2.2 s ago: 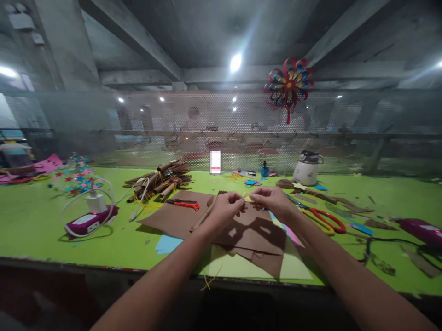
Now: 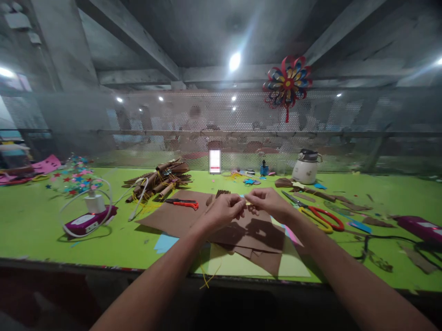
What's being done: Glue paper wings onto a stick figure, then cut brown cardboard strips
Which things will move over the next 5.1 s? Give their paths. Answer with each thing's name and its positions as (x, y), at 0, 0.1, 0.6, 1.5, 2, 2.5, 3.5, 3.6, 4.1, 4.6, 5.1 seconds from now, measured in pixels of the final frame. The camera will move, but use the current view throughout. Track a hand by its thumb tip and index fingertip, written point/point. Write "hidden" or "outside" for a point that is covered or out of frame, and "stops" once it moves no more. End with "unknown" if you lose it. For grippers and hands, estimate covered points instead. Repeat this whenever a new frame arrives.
small yellow paper cutout: (246, 200) (246, 200) (246, 199) (243, 199) (244, 201) (247, 200) (244, 196) (241, 192) (234, 184) (231, 178) (227, 174)
yellow-handled scissors: (309, 213) (309, 213) (309, 213) (309, 213) (309, 213) (309, 213) (309, 213) (309, 213) (306, 209) (305, 200) (248, 217)
left hand: (247, 201)/(244, 214) (247, 201)/(243, 214) (248, 204)/(243, 214) (244, 202)/(242, 211) (245, 209)/(240, 214) (253, 208)/(247, 211) (248, 205)/(242, 205) (245, 200)/(239, 200) (237, 188)/(234, 189) (234, 184)/(231, 183) (231, 182)/(228, 181)
right hand: (246, 197)/(249, 206) (245, 198)/(250, 207) (245, 195)/(250, 207) (241, 199)/(244, 209) (241, 203)/(242, 205) (246, 199)/(250, 205) (245, 192)/(249, 198) (258, 180)/(260, 188) (318, 218)/(299, 204) (302, 209)/(295, 191) (242, 211)/(247, 206)

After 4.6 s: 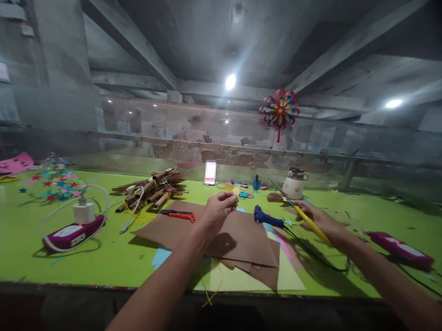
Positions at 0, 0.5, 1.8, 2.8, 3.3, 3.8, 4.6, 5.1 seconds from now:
yellow-handled scissors: (303, 215) (260, 229) (257, 228) (257, 229) hidden hidden (260, 231) hidden
left hand: (240, 198)/(235, 197) (238, 196)/(233, 195) (243, 199)/(236, 202) (240, 204)/(236, 203) (239, 205)/(235, 203) (238, 205)/(235, 204) stops
right hand: (298, 224)/(291, 206) (247, 224)/(249, 219) (248, 228)/(245, 220) (249, 228)/(243, 221) unknown

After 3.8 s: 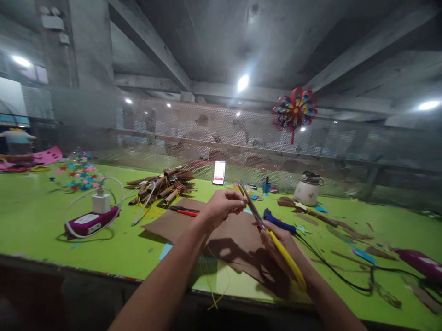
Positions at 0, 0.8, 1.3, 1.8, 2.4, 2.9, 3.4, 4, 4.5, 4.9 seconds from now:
small yellow paper cutout: (239, 190) (239, 190) (239, 193) (240, 198) (241, 199) (246, 201) (251, 209) stops
yellow-handled scissors: hidden (271, 235) hidden hidden (307, 227) (324, 237) stops
left hand: (248, 205)/(245, 204) (247, 206)/(244, 205) (247, 208)/(243, 206) (247, 207)/(243, 208) (247, 207)/(244, 202) (248, 208)/(248, 206) (256, 215)/(257, 216) (252, 211)/(249, 214) (251, 211)/(245, 213) (252, 208)/(246, 210)

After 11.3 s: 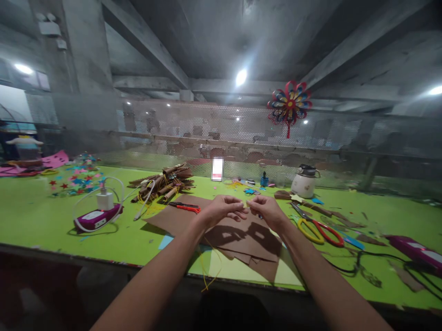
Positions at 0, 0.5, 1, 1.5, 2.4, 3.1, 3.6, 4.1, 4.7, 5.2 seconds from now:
right hand: (247, 203)/(252, 209) (246, 206)/(248, 211) (247, 206)/(249, 211) (251, 209)/(248, 216) (251, 208)/(248, 217) (252, 206)/(248, 215) (251, 208)/(249, 217) (252, 206)/(249, 214) (251, 208)/(247, 210) (245, 212)/(246, 212)

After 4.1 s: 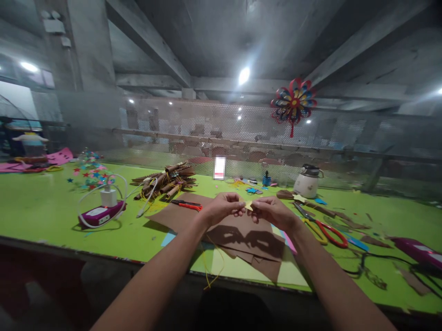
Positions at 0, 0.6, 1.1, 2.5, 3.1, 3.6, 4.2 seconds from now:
left hand: (246, 205)/(243, 207) (245, 205)/(242, 207) (250, 205)/(246, 209) (245, 207)/(241, 208) (238, 193)/(239, 201) (245, 203)/(240, 205) (225, 184)/(230, 195)
right hand: (255, 205)/(252, 212) (254, 207)/(250, 209) (248, 211)/(249, 211) (259, 190)/(253, 196) (247, 203)/(248, 207) (249, 198)/(249, 208) (246, 204)/(250, 211)

